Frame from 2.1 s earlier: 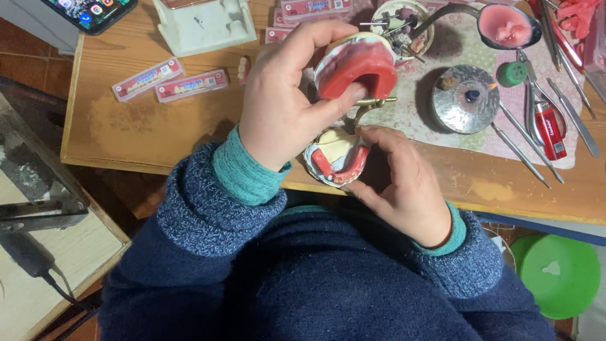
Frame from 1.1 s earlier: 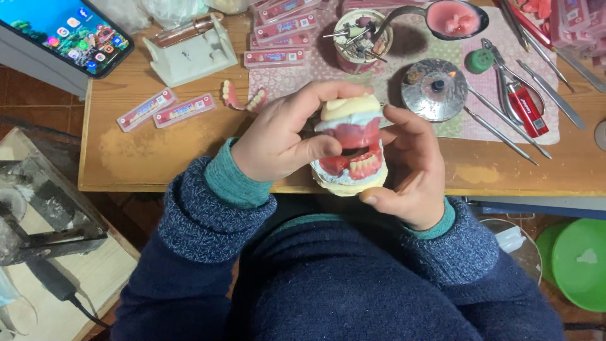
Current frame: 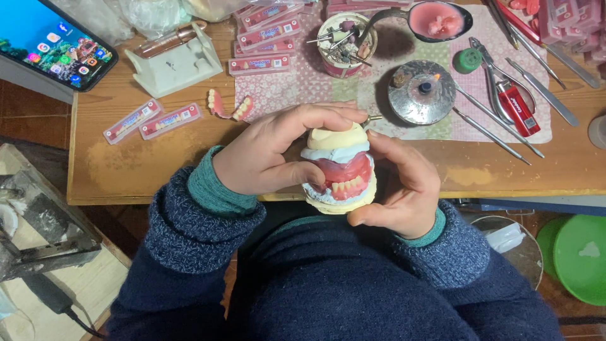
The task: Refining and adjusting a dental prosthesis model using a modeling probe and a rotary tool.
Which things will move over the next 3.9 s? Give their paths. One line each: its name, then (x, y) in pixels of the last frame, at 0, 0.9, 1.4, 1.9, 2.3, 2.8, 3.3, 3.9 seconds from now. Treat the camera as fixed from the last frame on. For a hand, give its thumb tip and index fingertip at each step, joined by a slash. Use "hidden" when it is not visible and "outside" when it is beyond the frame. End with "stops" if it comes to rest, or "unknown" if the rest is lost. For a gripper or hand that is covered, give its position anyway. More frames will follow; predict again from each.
dental articulator with wax denture casts: (339, 169) (342, 170) (337, 169) (335, 169) (324, 167) (334, 151) (327, 157) (327, 161)
metal modeling probe: (492, 136) (492, 136) (492, 136) (492, 136) (492, 136) (492, 136) (482, 126) (506, 120)
left hand: (327, 186)/(346, 122) (328, 187)/(344, 128) (325, 178)/(338, 127) (320, 174)/(333, 127) (306, 151)/(325, 113) (307, 114)/(326, 82) (335, 158)/(333, 76) (339, 148)/(343, 105)
right hand: (355, 224)/(372, 138) (357, 224)/(375, 140) (355, 221)/(369, 137) (354, 216)/(365, 135) (341, 219)/(356, 126) (411, 164)/(440, 119) (500, 159)/(501, 143) (493, 112)/(499, 85)

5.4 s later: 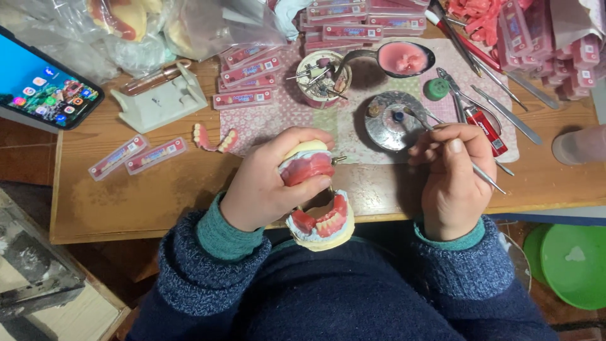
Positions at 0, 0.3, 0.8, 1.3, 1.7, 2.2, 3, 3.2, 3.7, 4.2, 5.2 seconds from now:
metal modeling probe: (458, 153) (459, 154) (459, 154) (458, 154) (457, 154) (400, 201) (373, 225) (372, 226) (371, 228) (405, 193) (367, 222)
right hand: (455, 141)/(440, 139) (455, 141)/(441, 140) (452, 141)/(439, 141) (453, 140)/(438, 141) (452, 141)/(438, 139) (382, 191)/(386, 180) (334, 202)/(360, 208) (332, 202)/(356, 207) (327, 198)/(352, 203) (347, 172)/(379, 179) (331, 188)/(355, 198)

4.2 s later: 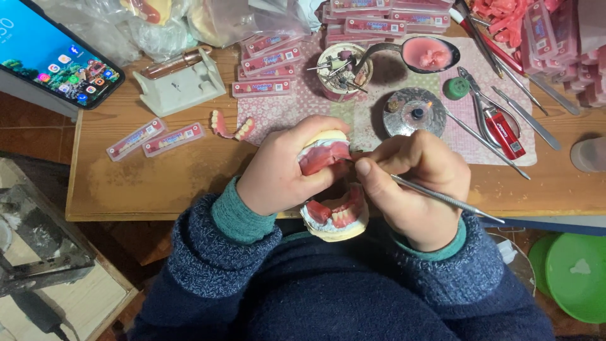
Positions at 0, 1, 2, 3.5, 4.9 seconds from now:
metal modeling probe: (421, 190) (382, 217) (378, 214) (381, 221) (392, 171)
left hand: (334, 169)/(345, 130) (342, 166)/(346, 126) (342, 165)/(348, 126) (343, 163)/(347, 125) (349, 165)/(350, 123)
right hand: (364, 166)/(397, 174) (348, 179)/(373, 191) (344, 177)/(367, 187) (344, 178)/(365, 194) (352, 161)/(376, 155)

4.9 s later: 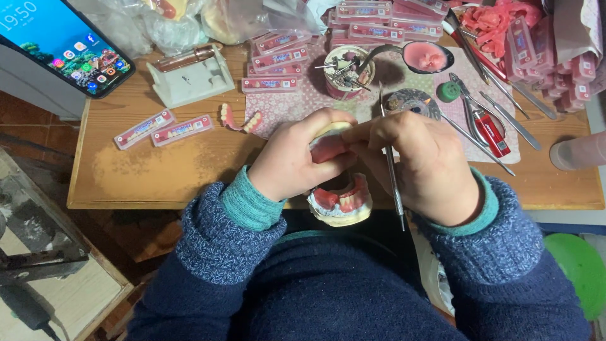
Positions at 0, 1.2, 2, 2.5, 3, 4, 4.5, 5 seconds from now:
dental articulator with wax denture casts: (336, 175) (328, 173) (328, 175) (324, 146) (324, 145) (338, 155) stops
metal modeling probe: (392, 161) (535, 70) (502, 54) (506, 56) (495, 54) (485, 127) (455, 159) (416, 200)
left hand: (351, 161)/(353, 122) (342, 163)/(343, 121) (344, 164)/(345, 123) (342, 134)/(350, 93) (341, 143)/(350, 97) (300, 126)/(292, 70) (121, 180)/(117, 173) (113, 181)/(113, 176)
right hand: (355, 154)/(378, 145) (484, 46)/(529, 43) (461, 40)/(497, 24) (482, 38)/(507, 31) (465, 41)/(492, 41) (506, 129)/(506, 123) (454, 161)/(456, 157) (315, 265)/(301, 257)

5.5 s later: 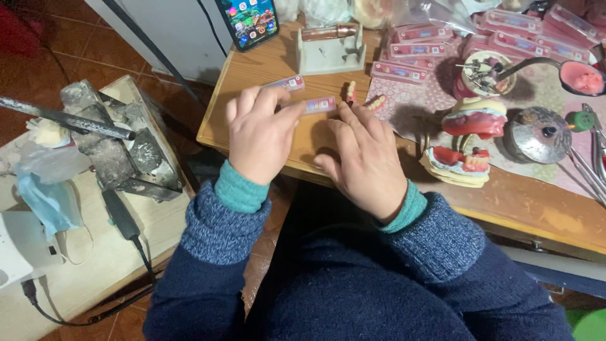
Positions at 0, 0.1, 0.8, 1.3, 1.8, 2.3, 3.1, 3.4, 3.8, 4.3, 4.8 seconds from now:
pink plastic case of denture teeth: (311, 106) (309, 113) (315, 130) (331, 120) (313, 122) stops
small light wooden side table: (90, 213) (90, 213) (90, 213) (90, 213) (90, 213) (95, 206) (80, 240) (52, 250) (44, 252) stops
small green-tipped bur: (110, 222) (110, 222) (110, 222) (110, 222) (110, 222) (110, 222) (110, 222) (110, 222) (180, 192) (302, 140) (492, 60)
left hand: (295, 122)/(305, 105) (295, 130)/(303, 112) (312, 143)/(310, 123) (318, 139)/(318, 115) (22, 285)/(9, 286) (5, 287)/(15, 303) outside outside (86, 221)/(83, 224) (80, 202)/(74, 195) (475, 61)/(475, 53)
right hand: (320, 160)/(334, 119) (328, 151)/(330, 116) (330, 131)/(323, 123) (342, 121)/(338, 116) (257, 225)/(250, 216) (210, 219)/(206, 189) (193, 205)/(188, 181) (195, 203)/(193, 175) (220, 241)/(207, 206) (374, 255)/(372, 241) (532, 218)/(530, 209)

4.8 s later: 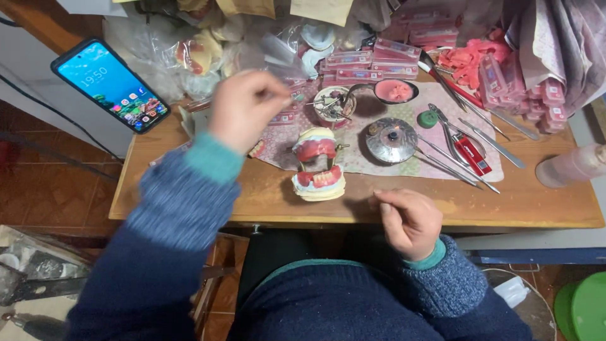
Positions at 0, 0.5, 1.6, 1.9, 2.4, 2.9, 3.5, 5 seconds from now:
dark rotary tool handpiece: (40, 324) hidden hidden hidden outside (145, 301) (179, 320) (267, 222)
small green-tipped bur: (296, 97) (325, 89) hidden hidden hidden hidden hidden hidden
pink grinding stone bur: (8, 316) hidden hidden hidden (6, 331) (121, 258) (149, 322) (319, 89)
left hand: (287, 101)/(283, 96) (317, 85)/(320, 81) (219, 121)/(245, 105) outside (56, 334)/outside (172, 306)/(140, 287) (218, 327)/(215, 325) (302, 82)/(309, 83)
right hand: (386, 202)/(380, 195) (386, 192)/(381, 185) (389, 201)/(381, 193) (401, 232)/(398, 225) (272, 267)/(274, 251) (177, 340)/(161, 302) (208, 340)/(181, 303) (242, 261)/(245, 251)

